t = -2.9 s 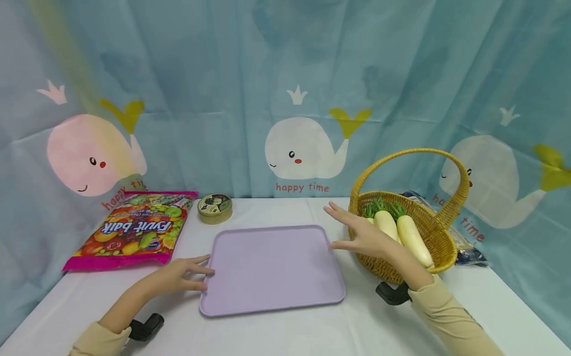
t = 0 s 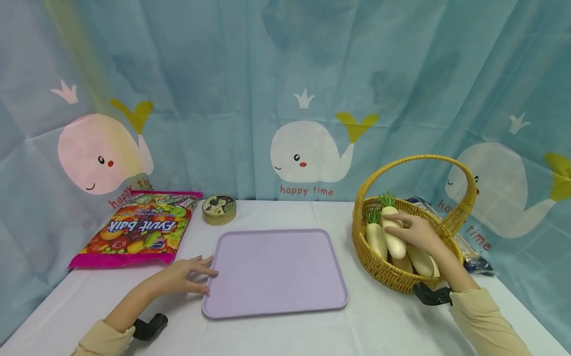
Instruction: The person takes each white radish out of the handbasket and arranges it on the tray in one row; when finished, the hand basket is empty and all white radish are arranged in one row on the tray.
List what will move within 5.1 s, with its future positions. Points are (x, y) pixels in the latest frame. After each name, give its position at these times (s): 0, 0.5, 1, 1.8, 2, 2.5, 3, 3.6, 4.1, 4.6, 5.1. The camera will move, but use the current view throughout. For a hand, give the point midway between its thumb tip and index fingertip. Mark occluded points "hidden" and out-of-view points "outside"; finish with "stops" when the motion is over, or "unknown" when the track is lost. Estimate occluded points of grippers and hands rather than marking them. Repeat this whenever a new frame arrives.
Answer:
white radish with green top: (393, 232) (408, 241) (408, 258) (372, 262) (354, 260) (309, 253) (279, 248) (257, 253) (241, 264) (238, 273) (232, 274)
right hand: (383, 223) (398, 229) (401, 247) (362, 253) (343, 252) (296, 246) (265, 242) (241, 247) (223, 258) (217, 269) (214, 268)

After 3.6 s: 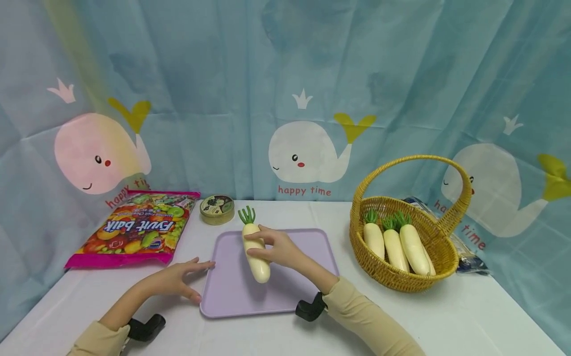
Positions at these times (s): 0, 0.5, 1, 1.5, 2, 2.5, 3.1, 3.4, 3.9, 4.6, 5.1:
white radish with green top: (256, 252) (240, 263) (236, 272) (231, 273) (222, 275) stops
right hand: (240, 246) (221, 258) (216, 268) (213, 267) (209, 268) (239, 250) (331, 221) (374, 213) (397, 221) (394, 238) (398, 227)

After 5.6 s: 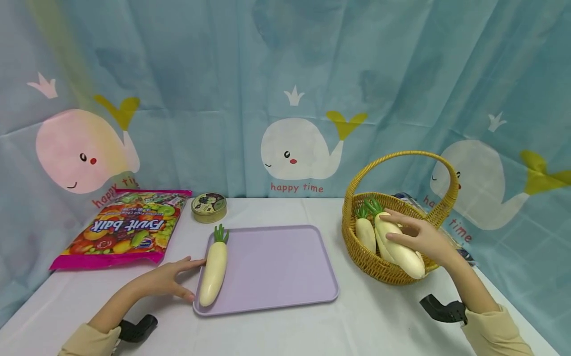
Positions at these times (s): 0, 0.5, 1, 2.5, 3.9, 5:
white radish with green top: (399, 245) (359, 261) (305, 255) (251, 269) (244, 270) (243, 269)
right hand: (382, 227) (337, 246) (285, 241) (230, 259) (226, 260) (315, 226)

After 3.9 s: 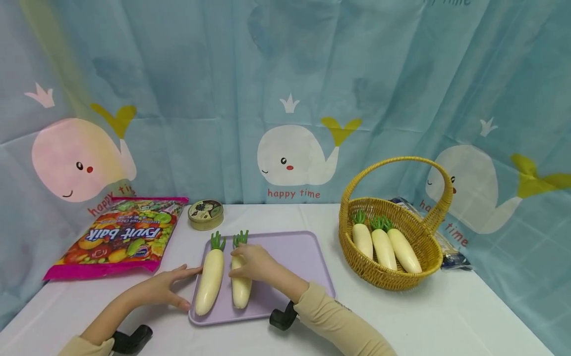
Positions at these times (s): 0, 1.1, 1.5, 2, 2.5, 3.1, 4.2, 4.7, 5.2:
white radish with green top: (362, 240) (362, 240) (362, 240) (362, 240) (362, 240) (361, 240) (363, 238) (374, 226) (378, 241)
right hand: (222, 267) (311, 231) (354, 206) (352, 199) (347, 226) (347, 234) (349, 228) (365, 210) (371, 222)

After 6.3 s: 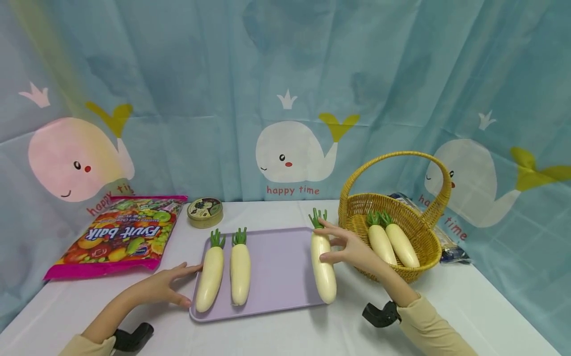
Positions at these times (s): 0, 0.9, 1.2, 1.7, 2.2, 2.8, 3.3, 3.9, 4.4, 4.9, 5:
white radish with green top: (323, 266) (273, 272) (269, 271) (267, 271) (267, 270) (261, 271) stops
right hand: (312, 247) (256, 258) (252, 258) (249, 257) (249, 254) (291, 233) (364, 205) (368, 209) (359, 228) stops

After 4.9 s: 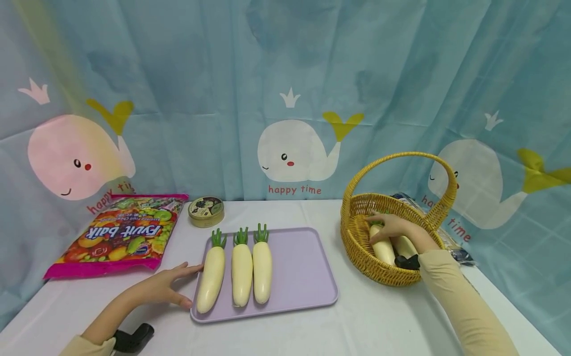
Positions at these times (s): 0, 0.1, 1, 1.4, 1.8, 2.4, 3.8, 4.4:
white radish with green top: (383, 245) (383, 244) (380, 223) (374, 241) (367, 269) (335, 269) (296, 266) (289, 270)
right hand: (364, 231) (364, 229) (372, 202) (365, 217) (352, 243) (318, 246) (279, 245) (271, 251)

